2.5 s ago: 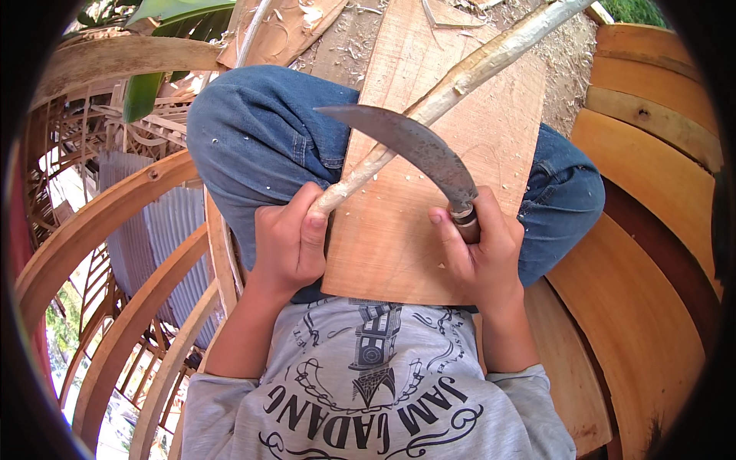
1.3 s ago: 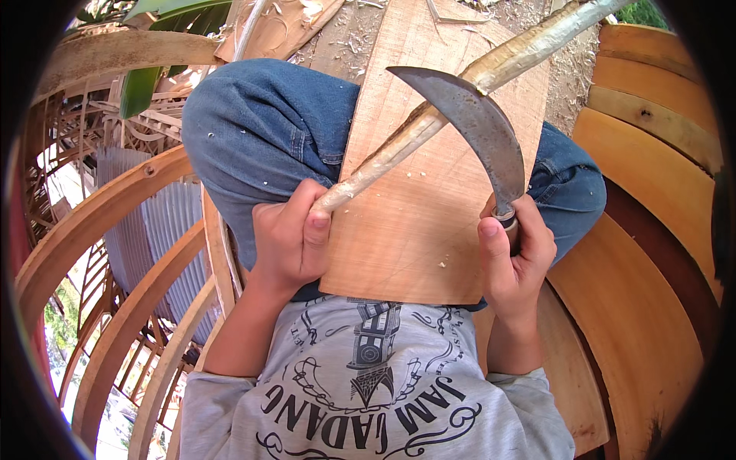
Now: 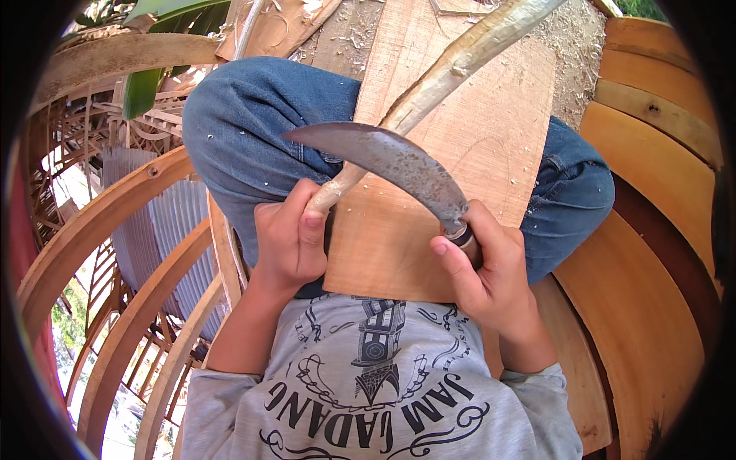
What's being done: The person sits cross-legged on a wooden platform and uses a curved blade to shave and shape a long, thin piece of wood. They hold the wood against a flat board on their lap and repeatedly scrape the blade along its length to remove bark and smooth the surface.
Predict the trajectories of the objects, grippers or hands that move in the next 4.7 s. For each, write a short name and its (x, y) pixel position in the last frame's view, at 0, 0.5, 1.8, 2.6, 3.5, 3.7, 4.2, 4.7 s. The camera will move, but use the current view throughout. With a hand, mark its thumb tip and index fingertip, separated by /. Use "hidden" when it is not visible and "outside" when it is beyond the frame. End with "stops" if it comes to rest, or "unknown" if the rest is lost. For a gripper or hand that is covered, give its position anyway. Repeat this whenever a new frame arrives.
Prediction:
long wooden stick: (437, 83) (445, 78) (450, 89) (460, 86) (467, 94) (469, 94) (476, 111) (475, 102)
curved sickle blade: (408, 167) (472, 108) (411, 169) (478, 126) (480, 133) (480, 134) (433, 173) (496, 145)
left hand: (320, 205)/(321, 212) (323, 205)/(323, 213) (324, 207)/(322, 215) (327, 206)/(326, 213) (325, 214)/(319, 222) (327, 214)/(322, 220) (344, 215)/(332, 215) (348, 212)/(331, 215)
right hand: (456, 225)/(466, 213) (466, 215)/(476, 201) (451, 230)/(461, 218) (458, 228)/(463, 217) (459, 240)/(462, 249) (448, 245)/(453, 253) (426, 255)/(437, 263) (457, 215)/(467, 220)

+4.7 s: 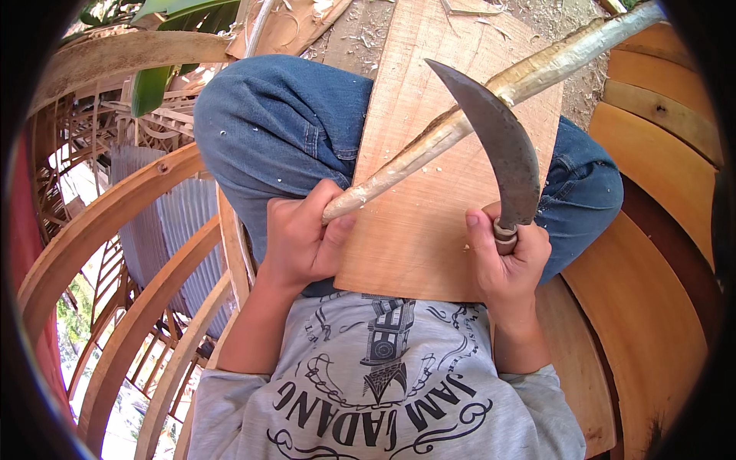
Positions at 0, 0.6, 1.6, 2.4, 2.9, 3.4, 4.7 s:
long wooden stick: (485, 101) (484, 105) (479, 85) (499, 67) (508, 64) (519, 74) (479, 39)
curved sickle blade: (506, 144) (465, 144) (412, 183) (483, 152) (436, 151) (503, 124) (422, 124)
left hand: (360, 209)/(342, 212) (357, 208)/(342, 210) (350, 204)/(339, 203) (352, 202)/(338, 210) (346, 206)/(332, 216) (346, 205)/(332, 213) (319, 197)/(322, 205)
right hand: (468, 213)/(478, 218) (451, 234)/(455, 235) (460, 216)/(470, 237) (473, 214)/(481, 209) (444, 186)/(487, 195) (506, 144)/(549, 164) (448, 147)/(488, 150)

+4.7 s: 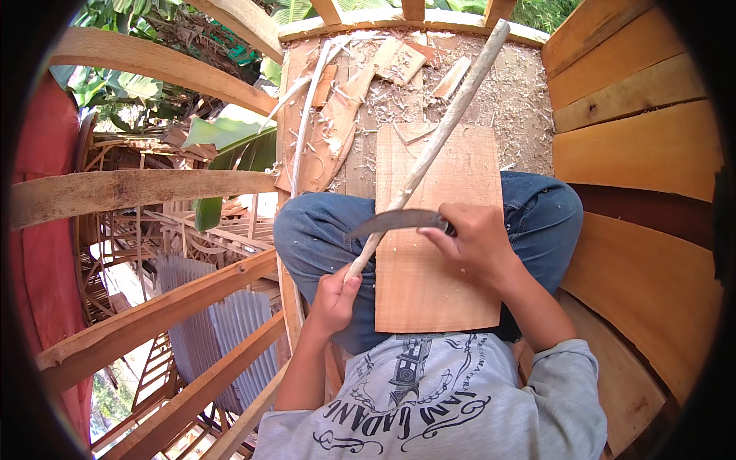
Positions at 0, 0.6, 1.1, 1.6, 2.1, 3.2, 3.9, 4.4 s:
long wooden stick: (431, 151) (427, 142) (454, 155) (474, 155) (428, 144) (472, 217) (482, 172) (447, 161)
curved sickle blade: (408, 219) (441, 177) (533, 117) (630, 94) (440, 178) (492, 234) (453, 262) (447, 245)
left hand: (359, 274)/(362, 281) (359, 273)/(360, 283) (365, 284)/(361, 291) (367, 286)/(363, 290) (355, 288)/(354, 295) (411, 317)/(412, 316) (435, 308)/(433, 302) (416, 288)/(414, 282)
right hand: (426, 227)/(453, 221) (452, 200)/(475, 205) (517, 157)/(545, 179) (602, 125)/(608, 166) (445, 201)/(491, 203) (436, 259)/(417, 257) (454, 270)/(510, 246) (460, 257)/(508, 247)

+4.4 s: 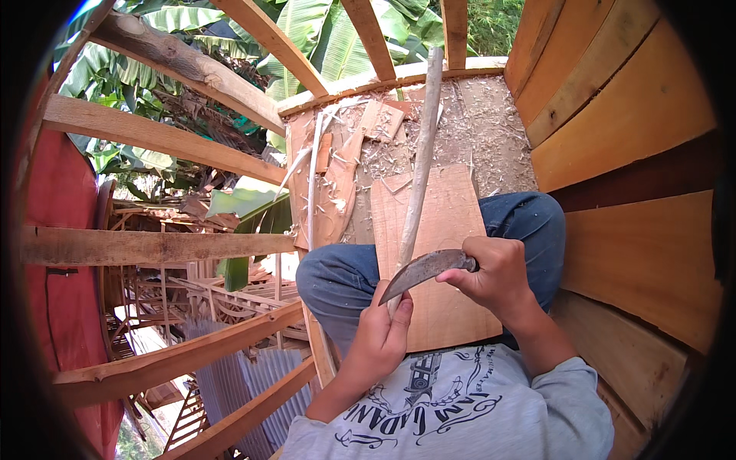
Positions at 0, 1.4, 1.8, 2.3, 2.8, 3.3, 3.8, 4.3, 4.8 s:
long wooden stick: (416, 201) (419, 211) (403, 226) (416, 201) (396, 213) (411, 200) (380, 218) (430, 215) (406, 219)
curved sickle blade: (428, 267) (428, 244) (529, 126) (421, 256) (515, 136) (418, 270) (512, 184) (455, 225) (422, 275)
left hand: (408, 305)/(408, 301) (407, 296)/(405, 285) (395, 308)/(395, 307) (399, 291)/(400, 279) (385, 305)/(389, 303) (394, 305)/(394, 298) (393, 310)/(386, 304) (422, 324)/(407, 312) (411, 317)/(398, 306)
right hand: (437, 273)/(484, 259) (426, 256)/(476, 233) (522, 143)/(537, 175) (419, 270)/(470, 253) (510, 156)/(532, 185) (418, 284)/(472, 264) (502, 200)/(529, 218) (452, 229)/(506, 227) (422, 290)/(477, 266)

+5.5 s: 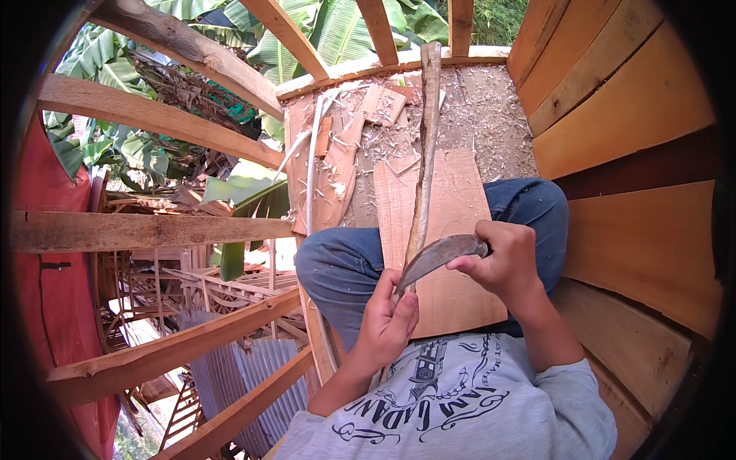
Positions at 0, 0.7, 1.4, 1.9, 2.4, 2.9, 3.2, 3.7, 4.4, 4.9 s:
long wooden stick: (423, 190) (442, 199) (437, 214) (409, 226) (422, 232) (435, 240) (439, 240) (438, 241) (442, 241) (445, 245)
curved sickle blade: (439, 253) (441, 258) (507, 161) (428, 231) (438, 198) (420, 244) (417, 262) (443, 225) (418, 270) (496, 173)
left hand: (413, 294)/(418, 284) (418, 306)/(419, 305) (394, 319)/(389, 311) (376, 307)/(375, 305) (380, 303)/(378, 308) (390, 314)/(386, 306) (390, 317)/(384, 309) (386, 310)/(380, 311) stops
right hand: (439, 268)/(486, 248) (454, 262)/(497, 248) (487, 205)/(504, 212) (441, 244)/(457, 243) (451, 214)/(452, 238) (435, 263)/(446, 287) (433, 274)/(444, 300) (451, 254)/(457, 283) (443, 269)/(453, 292) (481, 218)/(473, 248)

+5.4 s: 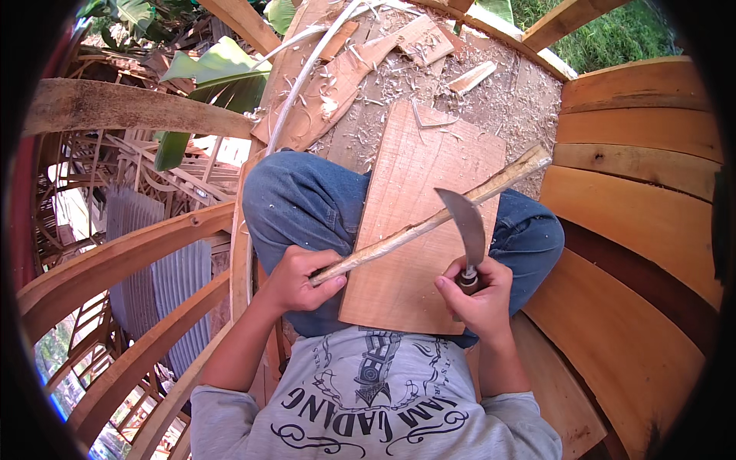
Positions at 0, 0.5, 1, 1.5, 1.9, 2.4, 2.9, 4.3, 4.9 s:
long wooden stick: (434, 221) (424, 203) (468, 219) (475, 221) (476, 213) (483, 238) (478, 263) (485, 268) (487, 260)
curved sickle blade: (470, 230) (445, 216) (560, 231) (502, 234) (516, 224) (557, 239) (475, 268) (534, 255) (490, 266)
left hand: (342, 280)/(338, 274) (348, 275)/(348, 271) (373, 296)/(380, 298) (380, 300)/(382, 295) (381, 296)/(381, 289) (371, 302)/(365, 293) (367, 323)/(361, 311) (376, 318)/(375, 301) (383, 311)/(380, 298)
right hand: (442, 277)/(450, 275) (449, 255)/(451, 244) (516, 262)/(538, 258) (495, 266)/(515, 266) (521, 244)/(515, 233) (544, 269)/(514, 290) (494, 295)/(476, 317) (500, 290)/(480, 317) (510, 290)/(489, 313)

